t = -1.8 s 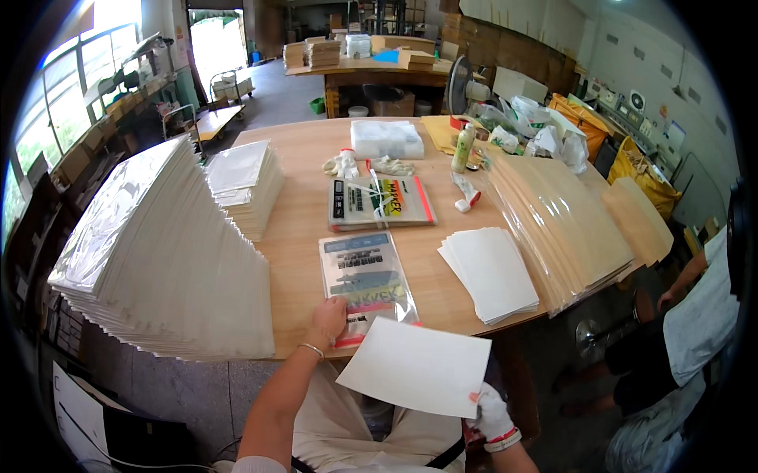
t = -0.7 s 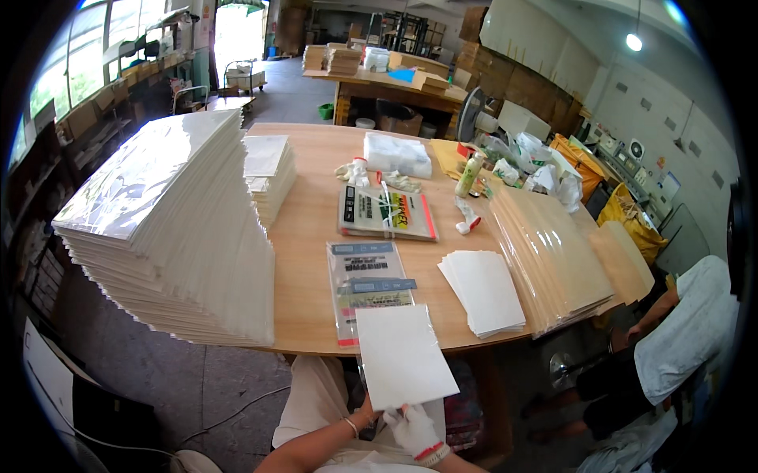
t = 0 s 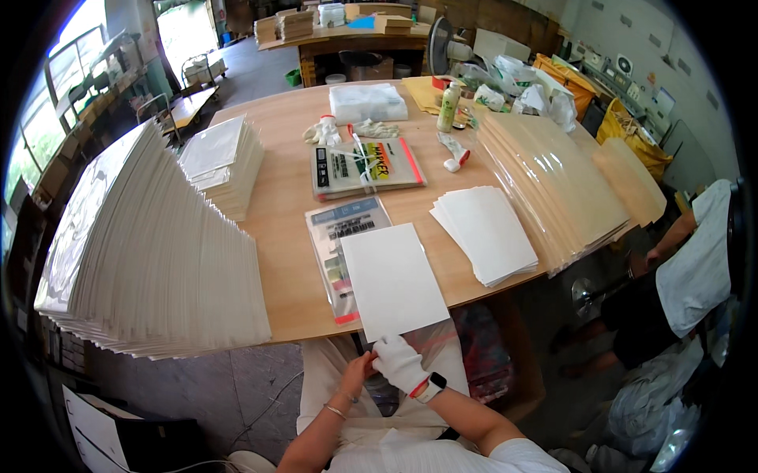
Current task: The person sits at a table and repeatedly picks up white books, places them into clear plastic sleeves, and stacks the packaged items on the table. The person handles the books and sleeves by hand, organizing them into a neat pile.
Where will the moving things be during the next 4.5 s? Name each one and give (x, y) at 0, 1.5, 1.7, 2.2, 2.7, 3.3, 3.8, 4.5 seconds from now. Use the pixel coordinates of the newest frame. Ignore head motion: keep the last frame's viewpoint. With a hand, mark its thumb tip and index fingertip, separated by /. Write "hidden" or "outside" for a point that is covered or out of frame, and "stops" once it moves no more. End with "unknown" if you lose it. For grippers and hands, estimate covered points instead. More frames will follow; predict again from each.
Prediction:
white paper booklet: (393, 280) (392, 290) (375, 289) (70, 208) (92, 198) stops
clear printed plastic sleeve: (396, 287) (392, 290) (375, 289) (70, 208) (92, 198) stops
white paper booklet: (489, 232) (489, 232) (489, 232) (489, 232) (489, 232) (493, 229) (498, 230) (416, 317)
clear printed plastic sleeve: (335, 251) (335, 251) (335, 251) (335, 251) (335, 251) (335, 251) (369, 253) (359, 252)
left hand: (366, 351)/(378, 352) (353, 330)/(358, 332) (354, 335)/(347, 329) (28, 280)/(33, 265) (111, 372)/(105, 360) (333, 347)/(335, 343) (348, 292)/(348, 286) (333, 274)/(326, 279)
right hand: (379, 357)/(382, 354) (434, 329)/(436, 320) (417, 339)/(412, 322) (100, 239)/(107, 236) (432, 287)/(434, 281) (490, 274)/(496, 270) (521, 254)/(516, 256) (454, 346)/(449, 346)

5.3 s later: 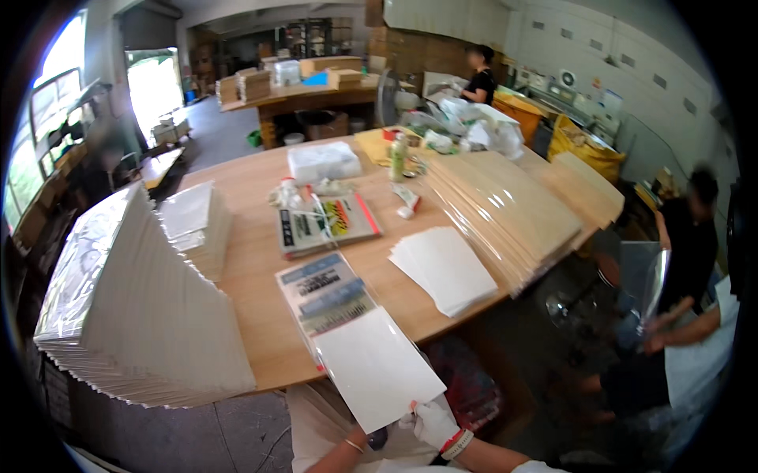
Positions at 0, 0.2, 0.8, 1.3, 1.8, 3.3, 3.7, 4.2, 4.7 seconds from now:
white paper booklet: (377, 368) (357, 336) (353, 327) (352, 329) (354, 329) (85, 260) stops
clear printed plastic sleeve: (360, 345) (357, 338) (360, 332) (356, 334) (358, 333) (84, 260) (86, 254) stops
clear printed plastic sleeve: (317, 287) (317, 287) (317, 287) (317, 287) (317, 287) (317, 287) (317, 287) (317, 287) (340, 304)
left hand: (383, 397)/(379, 386) (375, 392)/(377, 386) (336, 397)/(342, 391) (330, 397)/(341, 397) (341, 396)/(338, 391) (41, 317)/(43, 306) (160, 426)/(150, 415) (326, 413)/(328, 404) (326, 344)/(328, 339)
right hand: (412, 398)/(404, 396) (387, 378)/(382, 377) (339, 397)/(339, 392) (509, 356)/(505, 360) (415, 363)/(413, 359) (95, 292)/(93, 283) (386, 331)/(387, 326) (445, 308)/(456, 298) (477, 278)/(475, 282)

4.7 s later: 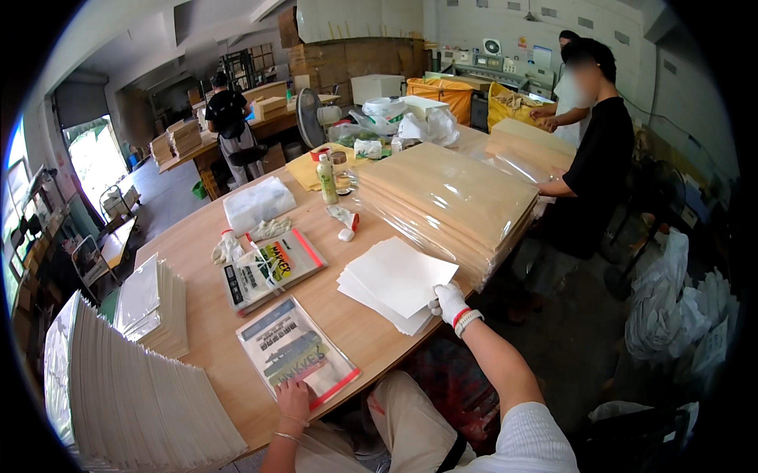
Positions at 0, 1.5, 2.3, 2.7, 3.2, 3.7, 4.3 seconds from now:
white paper booklet: (403, 276) (345, 394) (327, 388) (319, 374) stops
clear printed plastic sleeve: (296, 355) (280, 356) (320, 379) (317, 382) (317, 380) (320, 381) (313, 372)
left hand: (302, 391)/(302, 386) (302, 394)/(298, 390) (360, 433)/(361, 428) (337, 440)/(338, 432) (324, 438)/(335, 431) (335, 448)/(317, 437) (305, 421)/(300, 428)
right hand: (434, 284)/(433, 288) (388, 418)/(382, 418) (366, 416)/(360, 422) (371, 421)/(367, 424) (376, 408)/(377, 407) (408, 396)/(405, 384) (371, 377)/(379, 376)

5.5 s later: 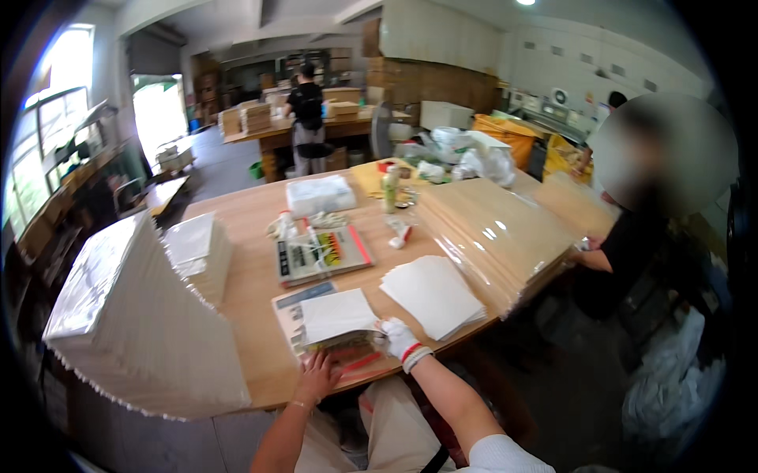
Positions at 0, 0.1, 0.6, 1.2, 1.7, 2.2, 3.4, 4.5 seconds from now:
white paper booklet: (339, 317) (336, 309) (293, 230) (99, 264) (93, 261) stops
clear printed plastic sleeve: (339, 322) (335, 314) (293, 230) (99, 264) (93, 261) stops
white paper booklet: (437, 294) (437, 294) (437, 294) (437, 294) (437, 294) (434, 291) (390, 382) (338, 348)
clear printed plastic sleeve: (296, 325) (296, 325) (322, 329) (317, 322) (317, 322) (317, 322) (334, 321) (339, 351)
left hand: (339, 363)/(328, 348) (336, 369)/(321, 350) (327, 374)/(310, 349) (44, 310)/(51, 300) (47, 344)/(42, 328) (287, 409)/(286, 404) (312, 354)/(308, 350) (360, 409)/(361, 404)
right hand: (377, 319)/(376, 317) (373, 301)/(373, 294) (346, 190)/(340, 175) (109, 295)/(108, 279) (213, 342)/(202, 337) (442, 336)/(447, 327) (431, 405)/(426, 406) (373, 392)/(368, 388)

